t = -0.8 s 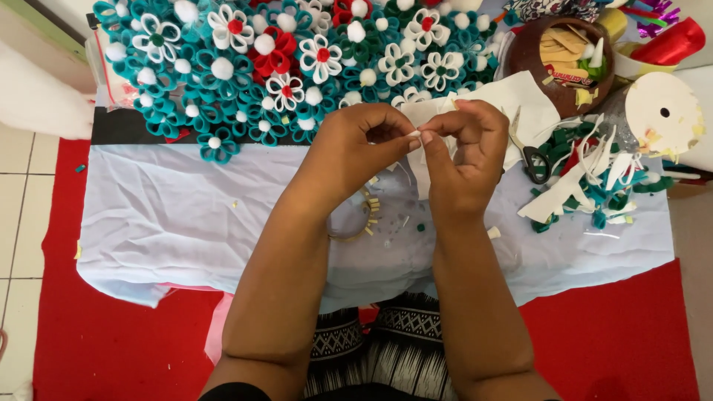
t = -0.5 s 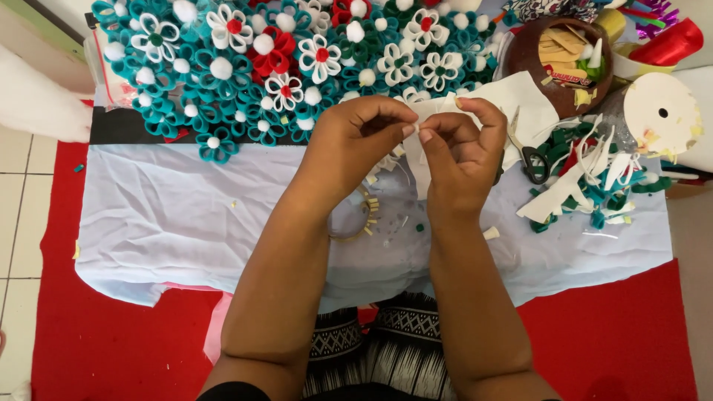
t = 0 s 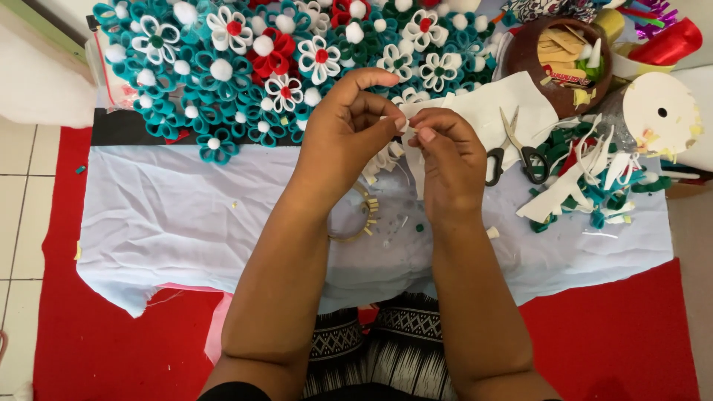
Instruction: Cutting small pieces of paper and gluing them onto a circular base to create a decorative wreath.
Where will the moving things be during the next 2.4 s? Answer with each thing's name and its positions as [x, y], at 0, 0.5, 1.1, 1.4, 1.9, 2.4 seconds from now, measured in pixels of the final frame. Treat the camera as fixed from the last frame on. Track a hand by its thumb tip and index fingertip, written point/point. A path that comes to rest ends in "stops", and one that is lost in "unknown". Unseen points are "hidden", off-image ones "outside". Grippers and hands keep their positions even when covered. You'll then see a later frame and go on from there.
left hand: [403, 120]/[396, 83] [406, 120]/[402, 85] [413, 124]/[407, 89] [400, 111]/[394, 80] [409, 122]/[412, 92] [408, 126]/[421, 104]

